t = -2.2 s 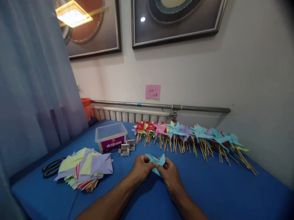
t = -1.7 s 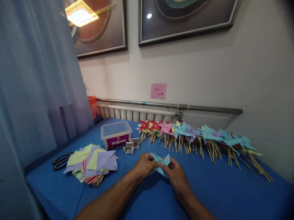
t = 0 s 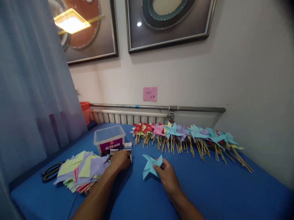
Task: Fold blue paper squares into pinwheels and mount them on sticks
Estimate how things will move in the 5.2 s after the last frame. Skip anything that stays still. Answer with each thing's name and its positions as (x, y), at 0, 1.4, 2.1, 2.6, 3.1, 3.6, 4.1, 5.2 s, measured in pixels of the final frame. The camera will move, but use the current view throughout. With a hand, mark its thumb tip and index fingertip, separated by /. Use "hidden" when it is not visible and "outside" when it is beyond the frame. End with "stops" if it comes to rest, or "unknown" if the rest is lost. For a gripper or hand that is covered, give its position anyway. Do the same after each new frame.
light blue paper pinwheel: (152, 165) (156, 162) (158, 161) (159, 161) (159, 161) (158, 163) (155, 163) (153, 163)
left hand: (128, 159)/(129, 161) (142, 167)/(144, 171) (141, 169)/(143, 172) (141, 167)/(142, 170) (140, 165)/(141, 168) (152, 167)/(153, 167) (151, 166)/(151, 167) (150, 165)/(149, 166)
right hand: (153, 163)/(154, 161) (157, 161)/(158, 159) (159, 160)/(161, 158) (159, 160)/(161, 158) (159, 160)/(161, 158) (155, 160)/(157, 158) (153, 161)/(155, 159) (152, 163)/(154, 160)

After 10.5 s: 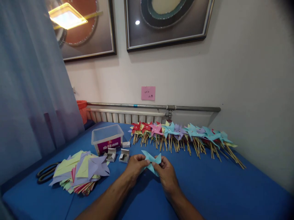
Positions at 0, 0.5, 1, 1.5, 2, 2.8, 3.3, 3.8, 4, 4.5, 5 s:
light blue paper pinwheel: (152, 162) (152, 164) (151, 163) (153, 164) (153, 164) (150, 166) (150, 167) (151, 166) (152, 164) (172, 155) (166, 156)
thin wooden stick: hidden hidden hidden hidden hidden hidden hidden hidden hidden (155, 162) (159, 170)
left hand: (151, 161)/(147, 162) (154, 164)/(149, 164) (152, 164)/(149, 164) (151, 164)/(150, 165) (154, 163)/(150, 165) (114, 128)/(115, 130) unknown
right hand: (151, 160)/(154, 158) (150, 162)/(153, 159) (149, 162)/(149, 158) (149, 161)/(149, 160) (150, 162)/(150, 159) (150, 164)/(151, 164) (150, 165)/(150, 164) (150, 164)/(150, 163) (152, 162)/(153, 162) (170, 153)/(174, 156) (164, 156)/(169, 157)

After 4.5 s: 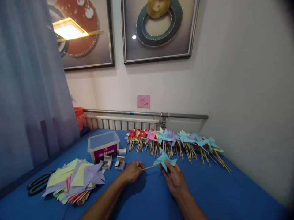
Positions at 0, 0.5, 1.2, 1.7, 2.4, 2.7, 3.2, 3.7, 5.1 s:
light blue paper pinwheel: (164, 160) (159, 161) (155, 164) stops
thin wooden stick: (149, 167) (153, 176) (149, 170) (149, 170) (149, 170) (149, 170) hidden hidden hidden
left hand: (142, 172)/(144, 173) (146, 175)/(148, 179) (147, 171)/(149, 173) (147, 171)/(150, 173) (146, 170)/(150, 172) (146, 170)/(150, 173) (146, 170)/(149, 171) (146, 169)/(149, 172) (145, 171)/(149, 174)
right hand: (163, 158)/(167, 161) (158, 161)/(162, 162) (153, 164)/(157, 163) stops

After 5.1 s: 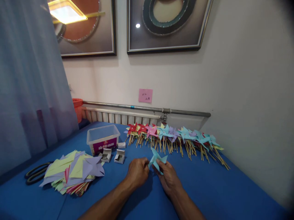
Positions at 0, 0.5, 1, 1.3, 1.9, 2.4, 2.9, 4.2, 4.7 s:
light blue paper pinwheel: (157, 159) (157, 159) (156, 158) (156, 158) (156, 158) (156, 158) (156, 158) (152, 146) (153, 145)
right hand: (155, 159)/(157, 159) (155, 159)/(158, 160) (155, 159)/(158, 159) (155, 159)/(158, 159) (155, 159)/(158, 160) (154, 159)/(157, 159) (155, 159)/(158, 159) (157, 156)/(157, 154) (161, 154)/(163, 151)

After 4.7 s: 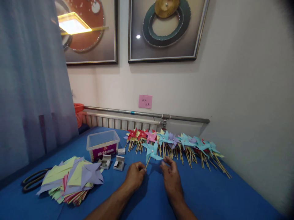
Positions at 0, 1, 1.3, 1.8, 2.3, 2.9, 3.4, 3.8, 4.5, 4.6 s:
right hand: (161, 160)/(163, 157) (162, 162)/(165, 153) (163, 163)/(164, 155) (149, 173)/(146, 165) (159, 164)/(159, 157) (163, 162)/(165, 154) (152, 168)/(151, 161) (160, 165)/(160, 155) (161, 163)/(162, 154) (158, 165)/(158, 156)

